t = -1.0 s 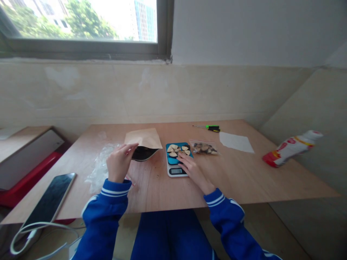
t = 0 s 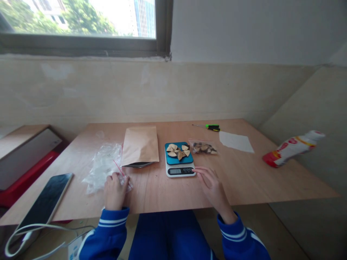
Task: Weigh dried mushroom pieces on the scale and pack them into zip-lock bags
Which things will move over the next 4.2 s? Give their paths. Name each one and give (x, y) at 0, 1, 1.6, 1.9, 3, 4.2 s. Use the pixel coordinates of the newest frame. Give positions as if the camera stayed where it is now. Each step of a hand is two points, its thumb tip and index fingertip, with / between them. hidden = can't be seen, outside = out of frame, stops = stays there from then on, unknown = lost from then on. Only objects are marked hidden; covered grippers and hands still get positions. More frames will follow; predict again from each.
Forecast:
small dark dried mushroom slice: (185, 147) (188, 146) (190, 155) (164, 184) (141, 161) hidden
left hand: (127, 177)/(124, 176) (126, 178)/(124, 182) (130, 164)/(123, 157) (137, 162)/(137, 152) (128, 155)/(131, 151) (130, 183)/(127, 182)
right hand: (199, 175)/(193, 172) (190, 148)/(184, 146) (193, 159)/(191, 155) (168, 186)/(164, 182) (145, 169)/(138, 166) (151, 193)/(143, 195)

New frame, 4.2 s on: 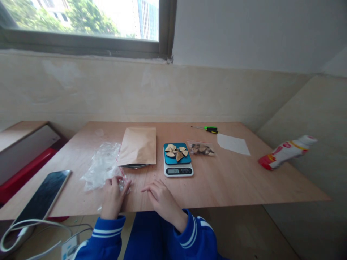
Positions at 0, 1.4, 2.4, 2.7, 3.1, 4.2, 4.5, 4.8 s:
clear zip-lock bag: (120, 183) (160, 162) (154, 153) (153, 154) (149, 156) (147, 158) (150, 158) (151, 158)
bunch of pale dried mushroom slices: (174, 151) (174, 151) (171, 145) (174, 139) (149, 156) (146, 162) (148, 164) (149, 165)
brown dried mushroom slice: (179, 156) (179, 156) (179, 156) (179, 156) (179, 156) (179, 156) (180, 154) (183, 149)
left hand: (128, 181)/(124, 180) (160, 182)/(162, 181) (146, 155)/(147, 162) (147, 154)/(147, 160) (138, 156)/(138, 162) (137, 159)/(137, 165) (139, 159)/(139, 166) (140, 159)/(140, 165)
right hand: (149, 191)/(140, 193) (168, 170)/(166, 174) (170, 148)/(166, 142) (167, 141)/(172, 132) (168, 143)/(164, 143) (169, 153)/(171, 139) (176, 159)/(177, 149) (179, 152)/(180, 143)

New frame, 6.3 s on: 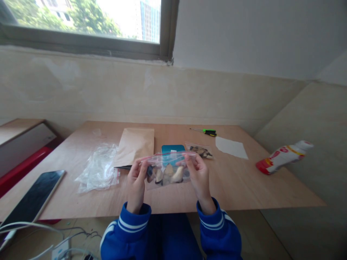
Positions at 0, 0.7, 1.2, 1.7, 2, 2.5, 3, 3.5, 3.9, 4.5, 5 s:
clear zip-lock bag: (167, 171) (172, 170) (169, 173) (171, 176) (171, 177) (169, 175) (166, 175) (165, 176) (162, 176) (164, 177) (168, 179)
bunch of pale dried mushroom slices: (171, 174) (176, 173) (173, 176) (175, 178) (173, 180) (170, 177) (167, 176) (167, 178) (164, 179) (167, 180) (172, 182)
left hand: (146, 162)/(150, 162) (149, 160)/(151, 162) (146, 163)/(150, 165) (155, 169)/(153, 168) (162, 172)/(160, 170) (163, 169)/(162, 169) (165, 171)/(165, 169) (154, 167)/(158, 168) (150, 167)/(154, 171) (146, 166)/(153, 170) (150, 165)/(153, 167)
right hand: (187, 155)/(183, 156) (195, 160)/(188, 163) (183, 168)/(184, 169) (188, 168)/(188, 168) (177, 172)/(177, 170) (175, 170)/(173, 168) (174, 164)/(168, 171) (172, 163)/(169, 170) (166, 170)/(165, 171) (174, 169)/(172, 172) (185, 164)/(180, 165)

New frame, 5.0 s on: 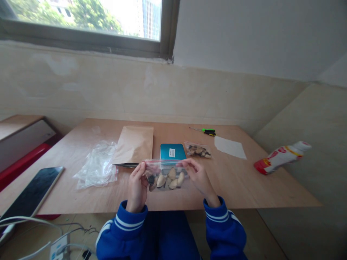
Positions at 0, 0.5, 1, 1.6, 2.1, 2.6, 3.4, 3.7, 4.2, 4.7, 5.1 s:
clear zip-lock bag: (165, 176) (182, 166) (201, 155) (199, 151) stops
bunch of pale dried mushroom slices: (169, 179) (186, 170) (203, 157) (200, 153) stops
left hand: (148, 162)/(151, 164) (154, 163)/(158, 158) (118, 163)/(123, 155) (127, 154)/(128, 151) (133, 155)/(133, 152) (133, 153)/(131, 152) (129, 144)/(127, 144) (129, 145)/(126, 146) (133, 149)/(131, 149) (137, 158)/(137, 156) (136, 157)/(135, 155)
right hand: (183, 163)/(178, 164) (200, 154)/(195, 154) (211, 143)/(211, 145) (162, 150)/(155, 151) (137, 158)/(137, 149) (140, 159)/(136, 151) (170, 152)/(169, 144) (171, 156)/(169, 149) (163, 152)/(153, 151) (136, 157)/(136, 151) (141, 157)/(139, 158)

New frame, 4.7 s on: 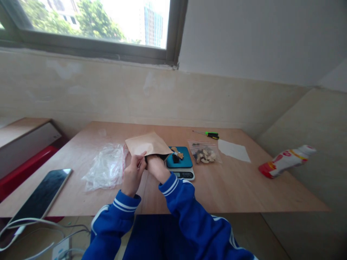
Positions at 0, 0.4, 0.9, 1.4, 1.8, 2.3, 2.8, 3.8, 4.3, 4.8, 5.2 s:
bunch of tan dried mushroom slices: hidden hidden (159, 154) (187, 154) (185, 155) stops
bunch of brown dried mushroom slices: hidden hidden hidden hidden hidden hidden hidden (152, 151) (174, 147) (177, 150) (183, 160)
left hand: (145, 161)/(145, 159) (144, 160)/(143, 158) (140, 152)/(138, 151) (139, 151)/(136, 151) (139, 151)/(136, 151) (143, 154)/(142, 153) (144, 167)/(144, 163) (139, 151)/(137, 151) (135, 144)/(132, 145) stops
right hand: (143, 160)/(142, 153) (147, 159)/(146, 161) (159, 157)/(157, 155) (186, 149)/(188, 154) (187, 152)/(186, 149) (158, 159)/(149, 160) unknown

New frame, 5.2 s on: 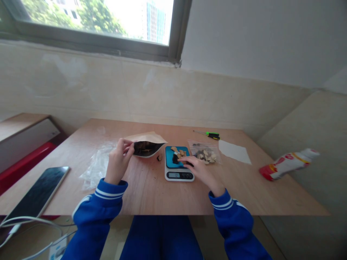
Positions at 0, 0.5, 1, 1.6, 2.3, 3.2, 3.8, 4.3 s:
dark-edged dried mushroom slice: (159, 157) (159, 157) (159, 158) hidden hidden (205, 177) (203, 181) (193, 171)
right hand: (184, 165)/(178, 161) (187, 162)/(180, 156) (160, 161)/(155, 157) (158, 159)/(156, 152) (154, 158)/(154, 158) (200, 157)/(194, 165) (202, 182)/(202, 175) (193, 172)/(198, 166)

